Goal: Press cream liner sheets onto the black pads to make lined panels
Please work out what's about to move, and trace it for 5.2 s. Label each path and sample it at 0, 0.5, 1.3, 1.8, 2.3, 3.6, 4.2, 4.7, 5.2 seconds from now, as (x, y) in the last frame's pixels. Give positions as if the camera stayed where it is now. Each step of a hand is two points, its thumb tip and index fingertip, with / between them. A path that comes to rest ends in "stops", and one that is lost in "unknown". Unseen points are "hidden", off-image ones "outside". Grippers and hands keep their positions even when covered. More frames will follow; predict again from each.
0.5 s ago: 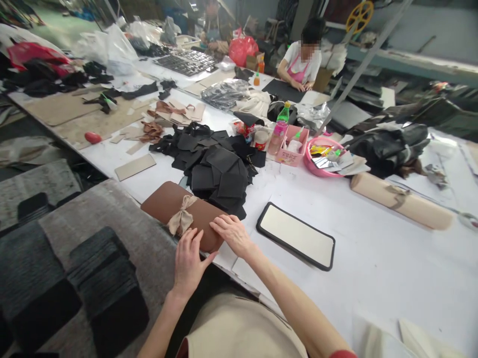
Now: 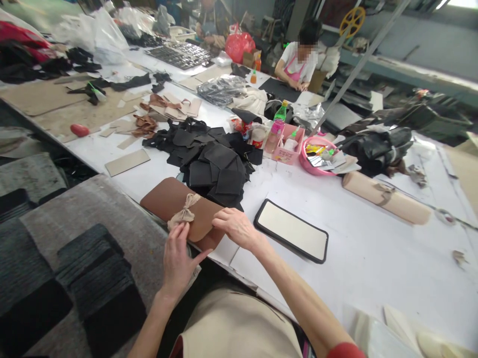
black pad with brown back: (181, 212) (181, 212) (181, 212) (181, 212) (181, 212) (192, 195) (283, 263) (278, 273) (283, 274)
beige cloth tie: (184, 214) (185, 212) (189, 215) (188, 212) (182, 216) (151, 204) (167, 202) stops
left hand: (208, 245)/(190, 223) (189, 236)/(185, 216) (191, 225)/(189, 219) (191, 223)/(187, 227) (174, 214)/(168, 228) (167, 226)/(149, 216) (244, 251)/(243, 244) (250, 258)/(244, 257) (250, 254)/(242, 250)
right hand: (215, 228)/(215, 229) (220, 237)/(215, 240) (222, 236)/(217, 238) (205, 235)/(203, 225) (195, 223)/(189, 212) (227, 200)/(213, 193) (341, 278)/(333, 270) (320, 294)/(318, 294) (372, 336)/(365, 335)

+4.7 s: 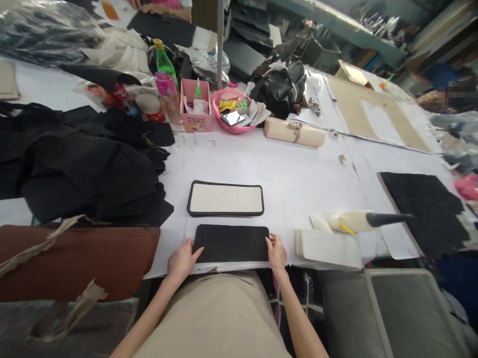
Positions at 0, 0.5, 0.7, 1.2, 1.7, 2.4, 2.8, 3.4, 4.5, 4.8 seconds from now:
cream liner sheet: (331, 248) (331, 248) (331, 248) (331, 248) (330, 247) (348, 249) (360, 264) (283, 274) (236, 245) (232, 245)
left hand: (200, 247)/(195, 249) (197, 245)/(189, 244) (201, 242)/(195, 243) (206, 246)/(203, 247) (203, 245)/(201, 247) (204, 243)/(201, 245) (218, 243)/(217, 244) (234, 242)/(236, 241) (205, 244)/(199, 247) (202, 242)/(195, 245)
right hand: (269, 237)/(269, 236) (304, 243)/(301, 245) (307, 245)/(307, 246) (306, 245)/(306, 247) (305, 246)/(306, 247) (345, 254)/(343, 254) (380, 277)/(380, 279) (322, 287)/(324, 292) (272, 246)/(270, 252) (270, 245)/(268, 248)

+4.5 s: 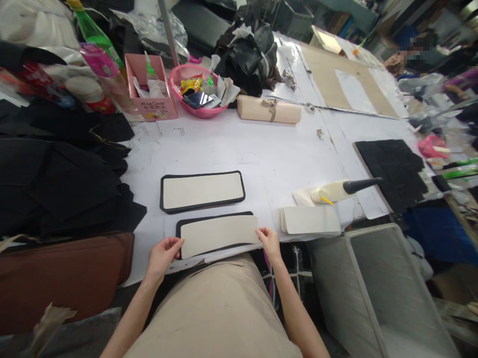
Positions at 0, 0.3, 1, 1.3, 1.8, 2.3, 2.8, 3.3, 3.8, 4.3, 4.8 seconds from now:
left hand: (186, 239)/(182, 243) (183, 237)/(178, 241) (182, 236)/(177, 240) (181, 235)/(178, 240) (181, 236)/(178, 240) (180, 236)/(178, 239) (181, 236)/(177, 239) (211, 236)/(214, 221) (200, 240)/(197, 222) (195, 237)/(189, 220) (176, 225)/(173, 220)
right hand: (257, 228)/(257, 234) (256, 227)/(254, 231) (254, 226)/(253, 229) (254, 226)/(254, 229) (254, 226)/(253, 229) (254, 227)/(253, 230) (254, 227)/(254, 229) (216, 232)/(213, 219) (237, 229)/(240, 213) (245, 224)/(248, 212) (255, 217)/(255, 213)

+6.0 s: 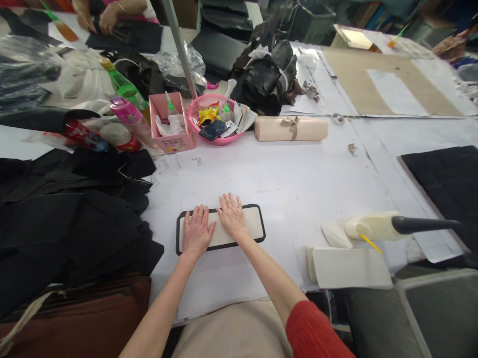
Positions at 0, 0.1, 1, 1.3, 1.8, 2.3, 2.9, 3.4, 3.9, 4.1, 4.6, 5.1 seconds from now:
left hand: (213, 220)/(208, 205) (215, 221)/(208, 205) (235, 211)/(236, 198) (236, 211)/(236, 199) (212, 209)/(211, 196) (212, 212)/(212, 201) (196, 214)/(194, 204) (196, 214)/(193, 204) (196, 214)/(191, 203) (195, 215)/(178, 205) (189, 217)/(176, 223) (195, 214)/(176, 211)
right hand: (216, 206)/(218, 194) (217, 207)/(218, 194) (240, 209)/(237, 195) (240, 209)/(237, 196) (216, 209)/(217, 197) (214, 210)/(216, 197) (232, 210)/(234, 197) (205, 221)/(207, 205) (251, 212)/(261, 199) (254, 212)/(263, 207) (250, 211)/(256, 213) (248, 212)/(254, 213)

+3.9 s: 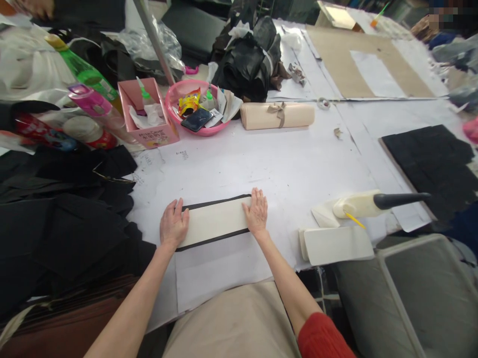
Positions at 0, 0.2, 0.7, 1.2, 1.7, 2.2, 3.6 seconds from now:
left hand: (187, 211)/(181, 200) (186, 212)/(167, 203) (180, 215)/(167, 222) (186, 211)/(165, 210) (226, 202)/(218, 190) (237, 202)/(229, 188) (213, 214)/(208, 199)
right hand: (244, 203)/(252, 190) (247, 203)/(255, 197) (242, 203)/(249, 204) (240, 204)/(247, 204) (240, 205)/(246, 205) (240, 205)/(246, 207) (216, 210)/(214, 196)

